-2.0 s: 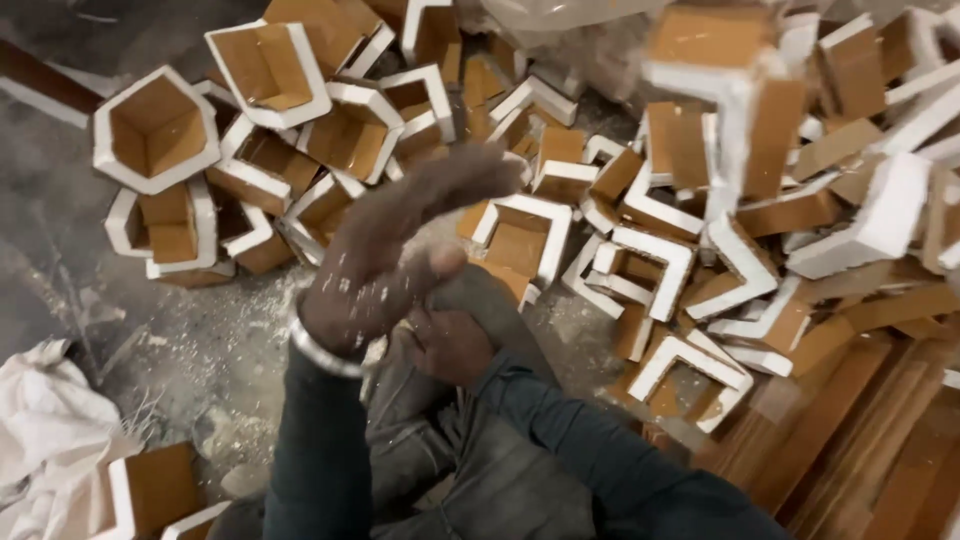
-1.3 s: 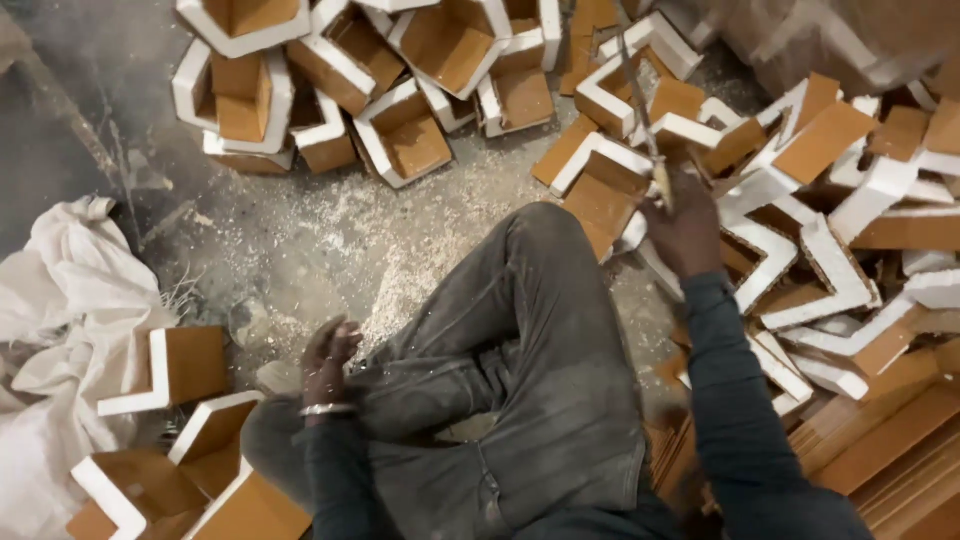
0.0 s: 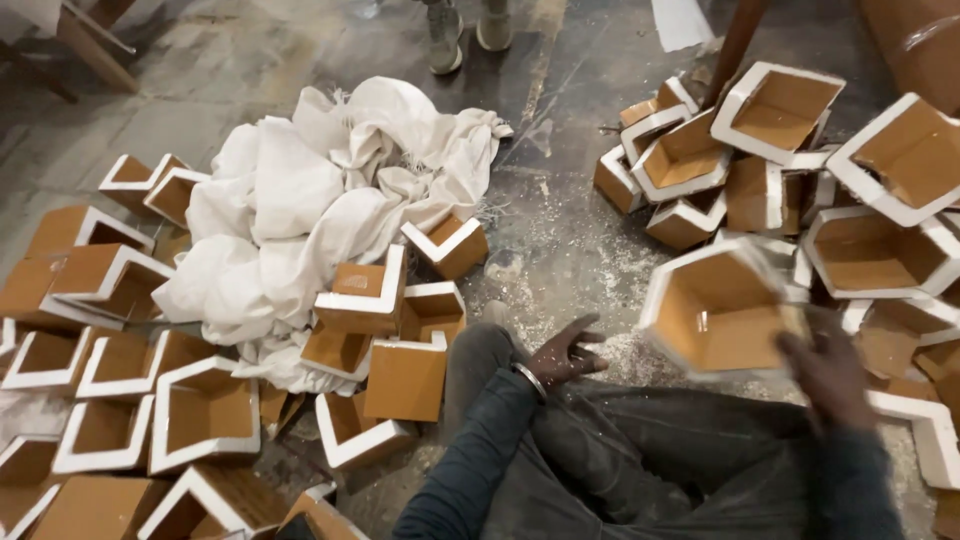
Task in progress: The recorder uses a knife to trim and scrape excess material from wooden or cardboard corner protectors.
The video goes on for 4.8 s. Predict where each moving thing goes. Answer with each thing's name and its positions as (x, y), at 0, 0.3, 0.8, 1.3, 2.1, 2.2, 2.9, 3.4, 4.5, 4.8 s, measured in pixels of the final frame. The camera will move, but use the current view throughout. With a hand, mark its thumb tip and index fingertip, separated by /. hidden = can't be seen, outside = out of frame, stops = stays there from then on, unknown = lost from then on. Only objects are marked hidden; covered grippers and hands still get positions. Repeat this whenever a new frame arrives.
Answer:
long knife with pale handle: (795, 312) (671, 318) (720, 313) (707, 311) (699, 327) (680, 340) (644, 332) (760, 347) (684, 321) (685, 283)
foam-lined cardboard corner protector: (720, 310) (623, 334) (596, 323) (587, 310) (605, 312) (604, 313) (625, 316) (620, 264) (624, 259) (593, 269)
left hand: (603, 369)/(598, 325) (584, 347)/(575, 304) (573, 319)/(554, 290) (586, 352)/(593, 322) (573, 306)/(538, 275) (570, 308)/(536, 278) (591, 350)/(581, 309) (599, 310)/(589, 292) (598, 313)/(589, 288) (587, 315)/(575, 293)
right hand: (782, 346)/(806, 319) (672, 352)/(684, 333) (709, 341)/(722, 327) (698, 339)/(709, 324) (689, 344)/(697, 328) (673, 351)/(681, 336) (659, 370)/(667, 348) (748, 324)/(741, 319) (685, 335)/(692, 326) (683, 331)/(691, 324)

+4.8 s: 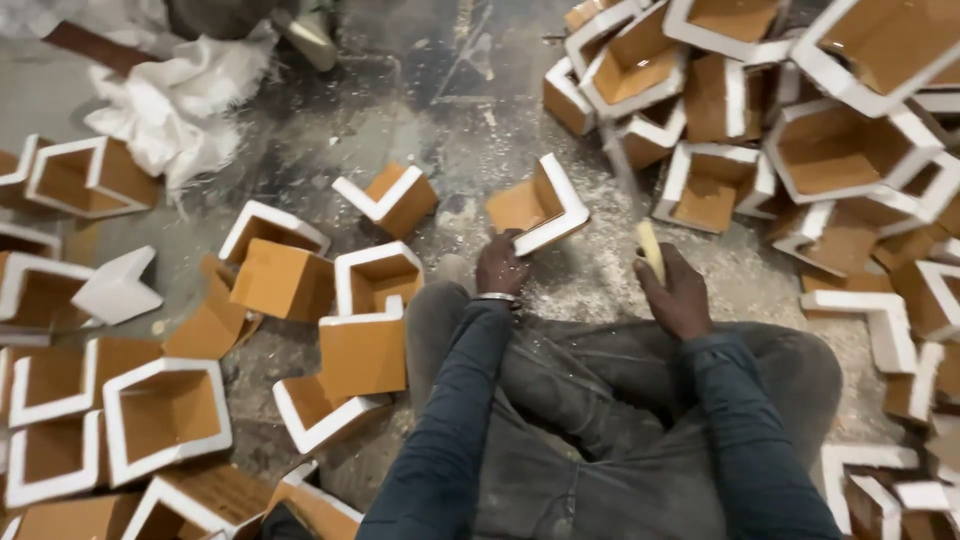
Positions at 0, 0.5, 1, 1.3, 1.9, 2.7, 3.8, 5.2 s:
long knife with pale handle: (636, 210) (614, 215) (626, 219) (633, 222) (599, 232) (570, 242) (556, 242) (551, 249)
foam-lined cardboard corner protector: (537, 207) (521, 218) (522, 215) (529, 223) (528, 221) (525, 223) (530, 223) (530, 229)
left hand: (538, 254)/(524, 233) (530, 262)/(526, 233) (530, 259)/(516, 219) (530, 257)/(533, 220) (540, 251)/(534, 228) (540, 251)/(533, 236) (534, 245)/(537, 237) (539, 258)/(533, 252)
right hand: (636, 262)/(645, 253) (622, 269)/(637, 248) (634, 259)/(625, 248) (632, 265)/(628, 249) (602, 268)/(608, 248) (585, 283)/(593, 260) (570, 287)/(579, 259) (561, 282)/(568, 277)

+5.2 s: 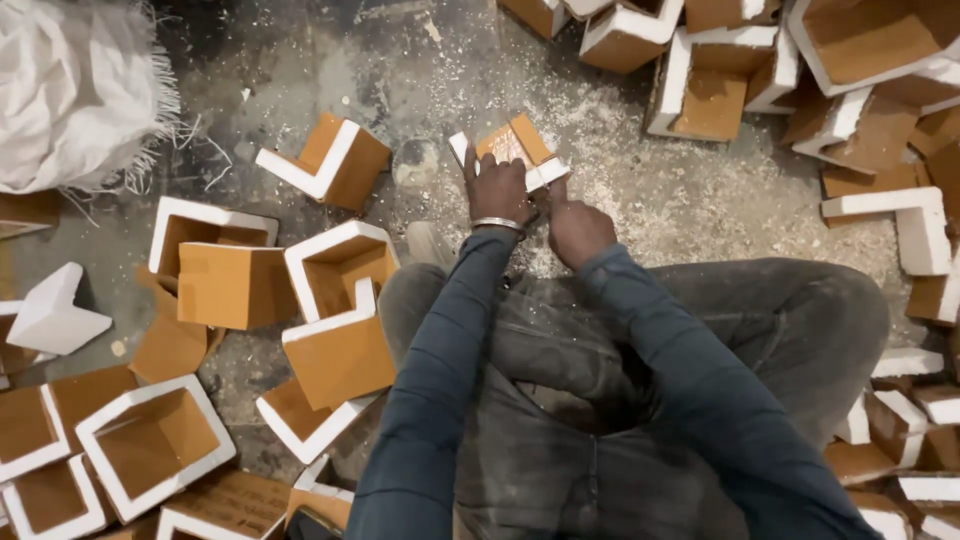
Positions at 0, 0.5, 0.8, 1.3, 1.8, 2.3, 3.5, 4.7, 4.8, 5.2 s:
long knife with pale handle: (540, 177) (545, 187) (555, 208) (563, 219) (544, 191) (542, 187) (565, 227) (580, 266) (576, 267) (577, 256)
foam-lined cardboard corner protector: (511, 154) (513, 153) (512, 159) (514, 164) (510, 156) (514, 155) (548, 216) (542, 205) (542, 210) (542, 197)
left hand: (527, 189)/(519, 183) (527, 186)/(518, 177) (529, 192)/(517, 179) (543, 192)/(517, 182) (534, 188)/(521, 181) (540, 188)/(525, 178) (572, 195)/(534, 180) (557, 178)/(523, 166) (557, 184)/(523, 168) (556, 175)/(517, 168)
right hand: (557, 216)/(562, 206) (561, 223)/(566, 201) (567, 238)/(571, 218) (580, 257)/(582, 231) (564, 226)/(569, 210) (560, 215)/(566, 199) (582, 244)/(588, 243) (602, 310)/(606, 289) (600, 307)/(603, 287) (604, 301)/(609, 286)

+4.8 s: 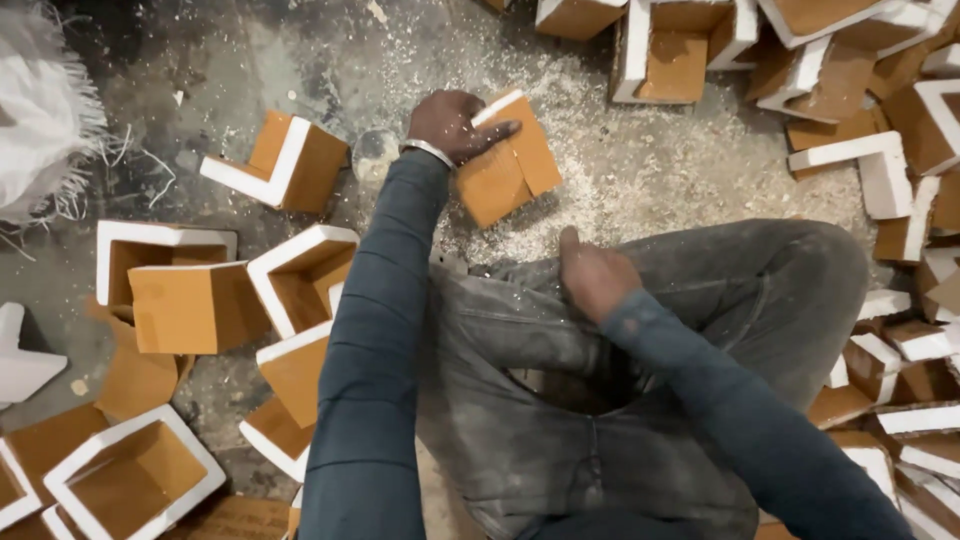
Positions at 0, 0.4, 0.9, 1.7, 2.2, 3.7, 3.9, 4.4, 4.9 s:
long knife with pale handle: (546, 214) (546, 203) (521, 161) (537, 188) (541, 190) (540, 196) (522, 163) (525, 159) (527, 171)
foam-lined cardboard corner protector: (506, 159) (504, 146) (499, 131) (503, 124) (505, 124) (510, 124) (506, 120) (512, 114) (511, 123)
left hand: (517, 128)/(481, 118) (515, 119)/(475, 119) (508, 95)/(470, 85) (509, 59)/(474, 87) (508, 60)/(471, 86) (511, 60)/(473, 88) (510, 57)/(471, 82) stops
right hand: (574, 251)/(575, 231) (577, 245)/(581, 230) (547, 199)/(550, 181) (556, 224)/(561, 209) (562, 235)/(568, 214) (562, 244)/(568, 223) (542, 208)/(548, 183) (543, 206)/(546, 195) (543, 219)/(547, 200)

